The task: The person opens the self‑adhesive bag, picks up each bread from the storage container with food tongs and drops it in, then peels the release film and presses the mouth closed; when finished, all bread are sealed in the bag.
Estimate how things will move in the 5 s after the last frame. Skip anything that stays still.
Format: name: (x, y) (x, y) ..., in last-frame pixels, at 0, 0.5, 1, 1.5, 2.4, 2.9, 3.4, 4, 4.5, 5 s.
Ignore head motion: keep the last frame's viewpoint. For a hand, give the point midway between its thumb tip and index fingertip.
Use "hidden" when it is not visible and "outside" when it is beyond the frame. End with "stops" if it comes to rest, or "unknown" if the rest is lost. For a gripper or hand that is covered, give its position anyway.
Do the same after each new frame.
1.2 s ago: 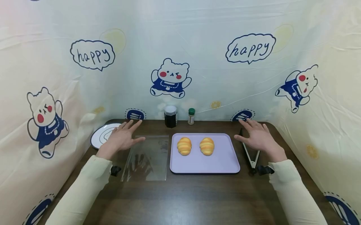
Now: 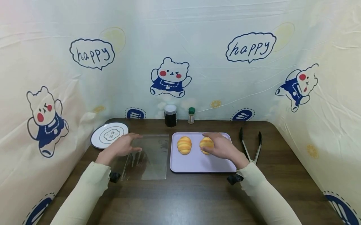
clear plastic bag: (148, 156) (148, 156) (148, 156) (148, 156) (148, 159) (149, 160) (149, 158) (149, 157) (151, 156) (157, 158)
left hand: (136, 143) (136, 145) (134, 146) (134, 148) (133, 151) (133, 153) (132, 151) (130, 148) (133, 145) (142, 144)
right hand: (197, 142) (183, 147) (169, 152) (160, 157) (158, 161) (158, 161) (157, 158) (166, 149) (174, 144) (174, 143)

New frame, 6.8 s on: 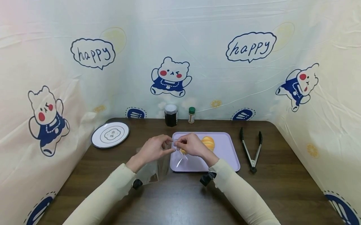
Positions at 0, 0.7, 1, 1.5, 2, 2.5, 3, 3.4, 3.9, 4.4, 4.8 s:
clear plastic bag: (162, 162) (161, 162) (160, 162) (161, 160) (162, 160) (163, 158) (164, 156) stops
right hand: (170, 146) (172, 146) (173, 146) (173, 147) (173, 146) (174, 150) (175, 149) (173, 149) (169, 150) (163, 154) (167, 144)

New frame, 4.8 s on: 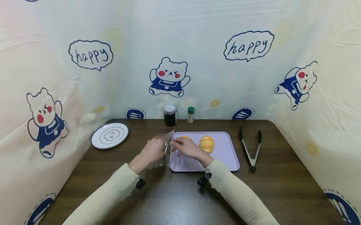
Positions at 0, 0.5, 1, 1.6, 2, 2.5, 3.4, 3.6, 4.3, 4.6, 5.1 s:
clear plastic bag: (162, 154) (161, 154) (160, 155) (160, 157) (161, 156) (161, 157) (161, 161) (161, 161) (162, 160) (161, 160) (158, 160)
left hand: (160, 147) (159, 144) (160, 147) (160, 148) (160, 146) (166, 149) (165, 150) (166, 150) (168, 152) (164, 151) (157, 146)
right hand: (165, 144) (171, 145) (172, 145) (172, 144) (173, 143) (173, 144) (173, 144) (173, 144) (175, 142) (182, 140) (201, 135)

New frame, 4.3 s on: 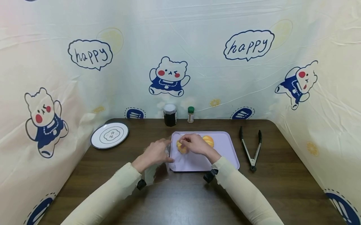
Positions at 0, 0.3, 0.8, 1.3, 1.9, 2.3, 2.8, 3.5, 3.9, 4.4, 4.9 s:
clear plastic bag: (162, 159) (160, 160) (158, 160) (155, 156) (153, 152) stops
black-tipped metal tongs: (252, 149) (252, 149) (252, 149) (252, 149) (252, 149) (252, 149) (251, 149) (253, 145) (253, 143) (248, 138) (236, 136)
left hand: (167, 152) (164, 151) (157, 146) (153, 145) (150, 140) (151, 142) (152, 141) (155, 142) (156, 143) stops
right hand: (175, 142) (181, 139) (201, 134) (219, 135) (235, 138) (243, 141) (249, 150) (251, 153) (251, 147) (246, 141) (233, 139)

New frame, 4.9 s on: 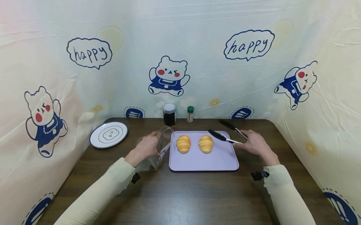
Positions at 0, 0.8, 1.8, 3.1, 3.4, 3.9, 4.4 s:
black-tipped metal tongs: (236, 136) (212, 140) (207, 144) (204, 138) (200, 141) (197, 145) (196, 147)
golden striped bread roll: (183, 144) (183, 144) (184, 144) (176, 135) (171, 140) (171, 146) (168, 150)
right hand: (233, 138) (209, 142) (203, 146) (203, 140) (199, 143) (198, 146) (196, 149)

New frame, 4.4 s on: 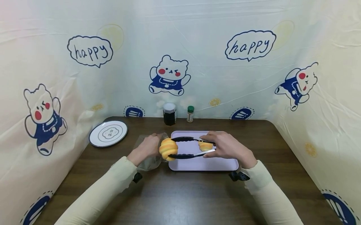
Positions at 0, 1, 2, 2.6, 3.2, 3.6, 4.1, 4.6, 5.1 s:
clear plastic bag: (151, 153) (152, 150) (153, 151) (154, 150) (155, 147) stops
golden striped bread roll: (169, 149) (174, 145) (170, 143) stops
left hand: (157, 146) (160, 144) (161, 145) (162, 145) stops

